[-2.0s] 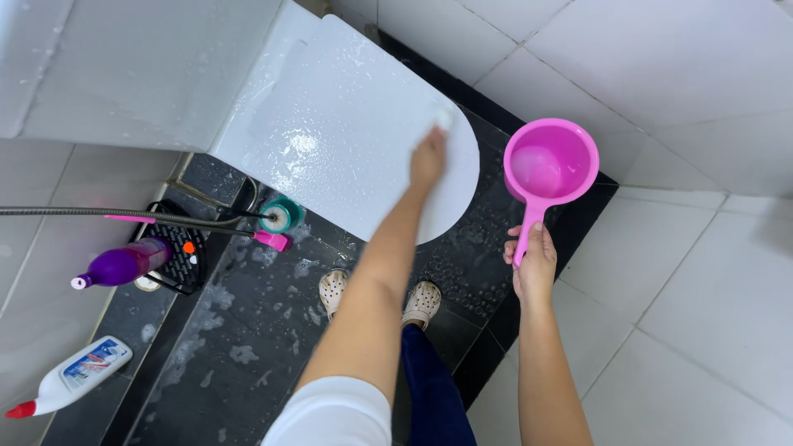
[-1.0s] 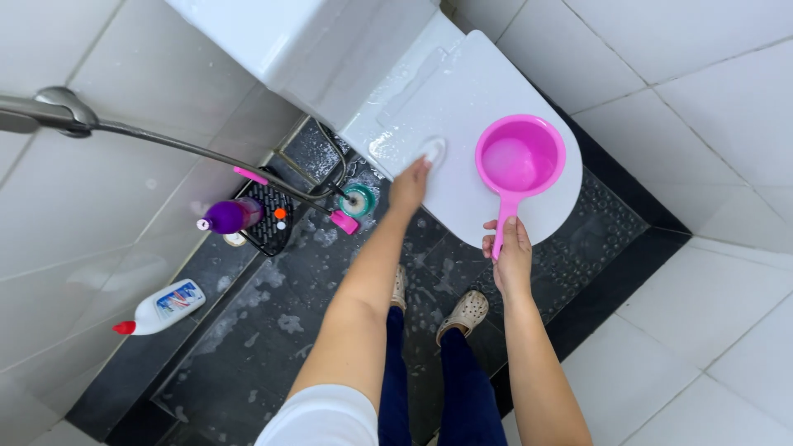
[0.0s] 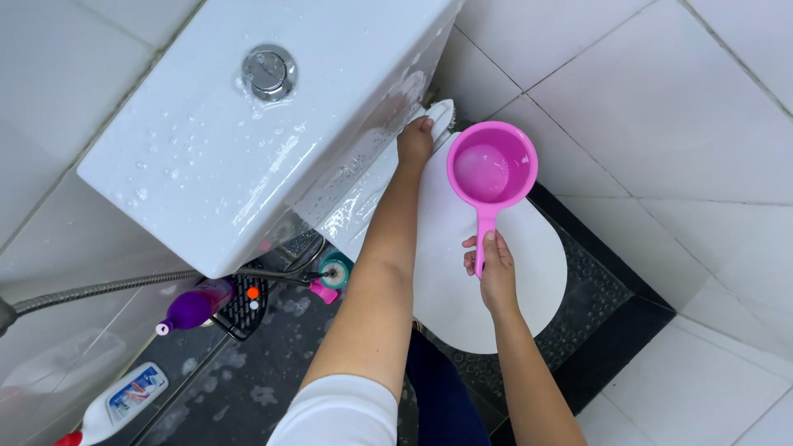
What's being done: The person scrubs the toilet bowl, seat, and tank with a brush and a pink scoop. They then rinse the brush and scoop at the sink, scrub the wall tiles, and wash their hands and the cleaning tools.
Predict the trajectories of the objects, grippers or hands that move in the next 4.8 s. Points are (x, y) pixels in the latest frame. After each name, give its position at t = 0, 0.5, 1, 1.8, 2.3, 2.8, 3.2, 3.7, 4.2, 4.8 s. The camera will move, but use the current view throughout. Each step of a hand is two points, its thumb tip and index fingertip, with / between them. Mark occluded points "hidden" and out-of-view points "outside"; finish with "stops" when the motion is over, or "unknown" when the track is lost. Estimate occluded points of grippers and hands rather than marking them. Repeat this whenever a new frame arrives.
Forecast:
pink plastic scoop: (491, 175) (501, 181) (500, 266) outside outside outside outside outside outside outside
white scrub brush: (435, 120) (360, 207) (316, 276) outside outside outside outside outside outside outside
left hand: (430, 119)/(428, 117) (354, 207)/(352, 203) (318, 287)/(314, 273) outside outside outside outside outside outside outside
right hand: (491, 229)/(474, 231) (508, 239)/(492, 244) (539, 324)/(516, 329) outside outside outside outside outside outside outside

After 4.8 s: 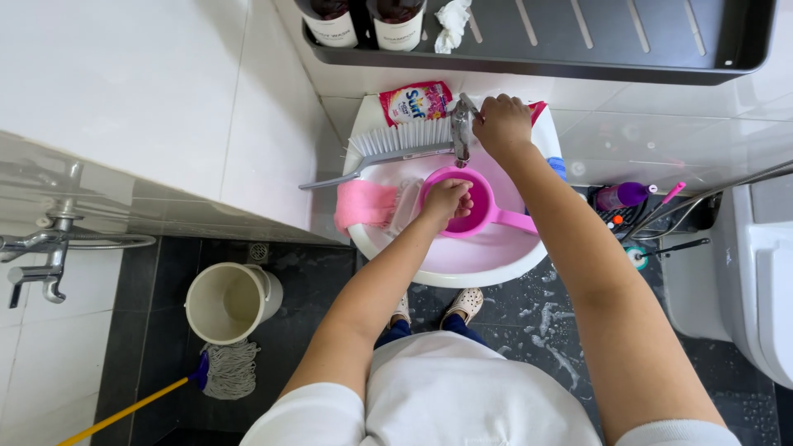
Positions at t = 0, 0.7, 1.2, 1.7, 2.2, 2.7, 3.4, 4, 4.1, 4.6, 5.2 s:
red Surf detergent sachet: (415, 104) (415, 104) (415, 104) (415, 104) (415, 104) (415, 104) (415, 104) (415, 104) (415, 104) (415, 104) (368, 109)
chrome faucet lever: (471, 108) (527, 121) stops
left hand: (468, 184)/(472, 188) (471, 193)/(479, 186) (483, 189)/(479, 192) (480, 207)/(479, 197) (477, 191)/(479, 185) (487, 195)/(486, 194) (482, 186)/(483, 195) (484, 207)/(485, 203) (480, 211)/(483, 199) (409, 160)/(415, 150) (367, 112)/(368, 103)
right hand: (478, 119)/(486, 117) (460, 185)/(457, 187) (470, 189)/(464, 193) (485, 183)/(480, 185) (477, 184)/(471, 187) (481, 183)/(472, 187) (482, 189)/(485, 200) (482, 195)/(476, 197) (476, 201)/(469, 199) (438, 190)/(439, 195) (434, 193)/(434, 193)

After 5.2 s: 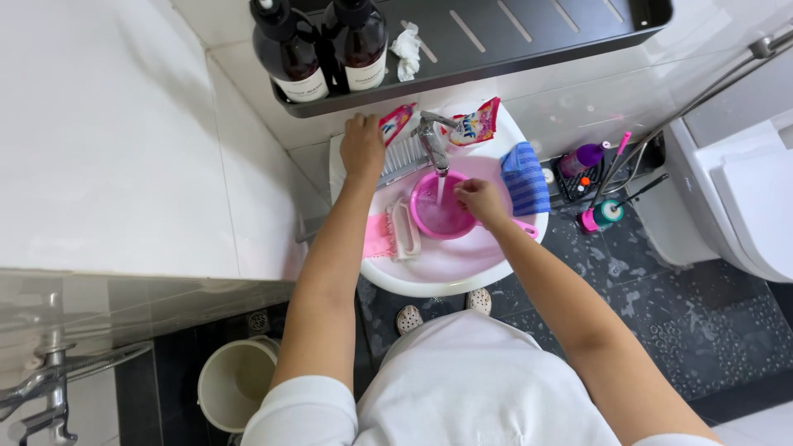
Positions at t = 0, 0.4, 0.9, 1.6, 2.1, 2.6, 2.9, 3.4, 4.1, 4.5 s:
red Surf detergent sachet: (394, 124) (480, 142) (555, 107) (565, 84) (633, 83) stops
red Surf detergent sachet: (473, 124) (473, 124) (515, 99) (516, 92) hidden hidden hidden hidden hidden hidden
grey long-handled brush: (390, 168) (390, 168) (390, 168) (390, 168) (390, 168) (451, 164) (445, 156) (443, 151) (446, 135) (446, 135)
left hand: (379, 129)/(378, 121) (441, 140)/(439, 124) (491, 121)/(490, 116) (495, 113)/(492, 108) (464, 141)/(457, 138) (449, 175)/(454, 160) (449, 169)/(451, 158) (445, 154)/(443, 143) (502, 170)/(501, 164) (511, 160)/(511, 167)
right hand: (456, 190)/(455, 190) (485, 139)/(495, 142) (514, 101)/(513, 102) (518, 89)/(518, 90) (506, 137)/(504, 133) (497, 180)/(489, 170) (489, 168)/(481, 155) (480, 164)/(472, 158) (499, 171)/(493, 172) (493, 178)/(488, 178)

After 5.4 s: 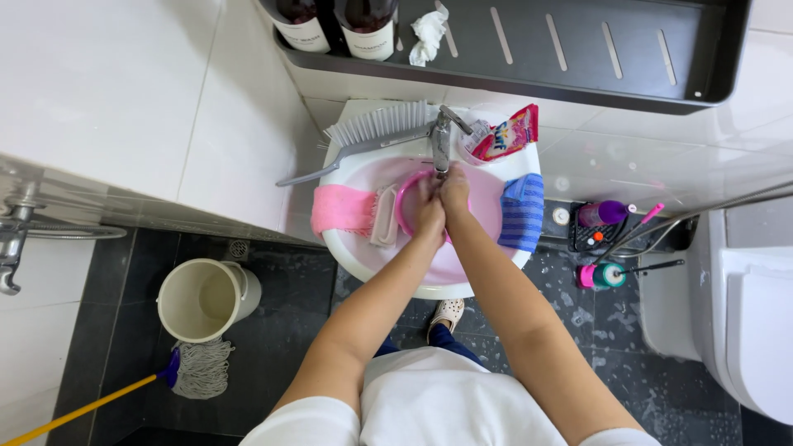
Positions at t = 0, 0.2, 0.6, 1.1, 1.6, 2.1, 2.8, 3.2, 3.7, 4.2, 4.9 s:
pink plastic scoop: (431, 208) (431, 208) (431, 208) (431, 208) (431, 208) (431, 208) (403, 244) (393, 276) (406, 326) outside outside
white scrub brush: (384, 216) (384, 216) (384, 216) (373, 229) (372, 211) (407, 201) (380, 213) (373, 233) (398, 247) (372, 329) outside
chrome faucet lever: (457, 121) (457, 121) (446, 119) (401, 134) stops
left hand: (437, 187)/(435, 174) (434, 179)/(438, 174) (430, 176)/(436, 168) (382, 203)/(379, 200) (387, 196)/(371, 184) (411, 192)/(410, 178) (404, 207)/(408, 206) (398, 220)/(398, 218) (397, 214)/(398, 215) (396, 273)/(395, 267) (693, 414)/(697, 404)
right hand: (459, 163)/(444, 171) (442, 178)/(439, 170) (456, 127)/(453, 120) (417, 205)/(415, 203) (423, 211)/(425, 209) (439, 188)/(434, 185) (420, 231)/(420, 233) (410, 246)/(406, 256) (407, 261)/(413, 271) (405, 324)/(414, 328) outside

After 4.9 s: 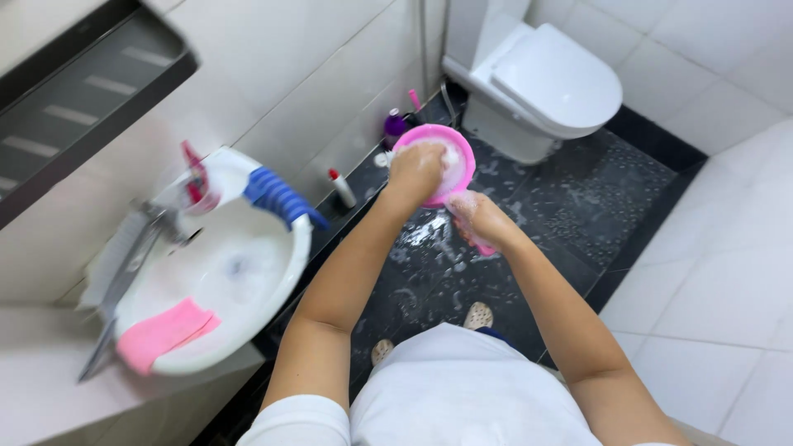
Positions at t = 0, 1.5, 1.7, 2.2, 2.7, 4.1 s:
pink plastic scoop: (436, 170) (663, 27) (666, 10) (662, 16) (645, 24) (643, 30)
white scrub brush: (403, 157) (632, 47) (631, 38) (641, 26) (616, 54) (631, 36)
left hand: (444, 155)/(442, 149) (641, 49)/(637, 53) (639, 41)/(638, 46) (640, 20)/(632, 22) (628, 52)/(621, 58) (631, 37)/(628, 36)
right hand: (450, 201)/(449, 211) (636, 80)/(625, 89) (643, 65)/(631, 73) (639, 62)/(627, 72) (626, 70)/(612, 82) (619, 77)/(608, 89)

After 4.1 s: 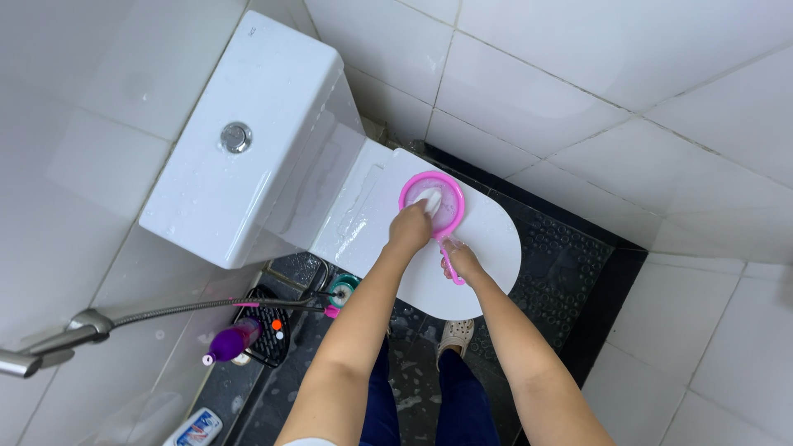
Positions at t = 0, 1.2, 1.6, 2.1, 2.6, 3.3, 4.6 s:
pink plastic scoop: (434, 209) (446, 197) (543, 160) (600, 44) (595, 13) (620, 74) (745, 106)
white scrub brush: (428, 203) (409, 180) (499, 92) outside outside hidden hidden
left hand: (427, 210)/(424, 199) (463, 194)/(461, 187) (522, 78)/(480, 60) outside outside unknown
right hand: (444, 238)/(441, 250) (461, 253)/(462, 253) (546, 226)/(540, 220) (576, 133)/(582, 135) (546, 116)/(546, 120) (580, 165)/(579, 166) (726, 186)/(698, 202)

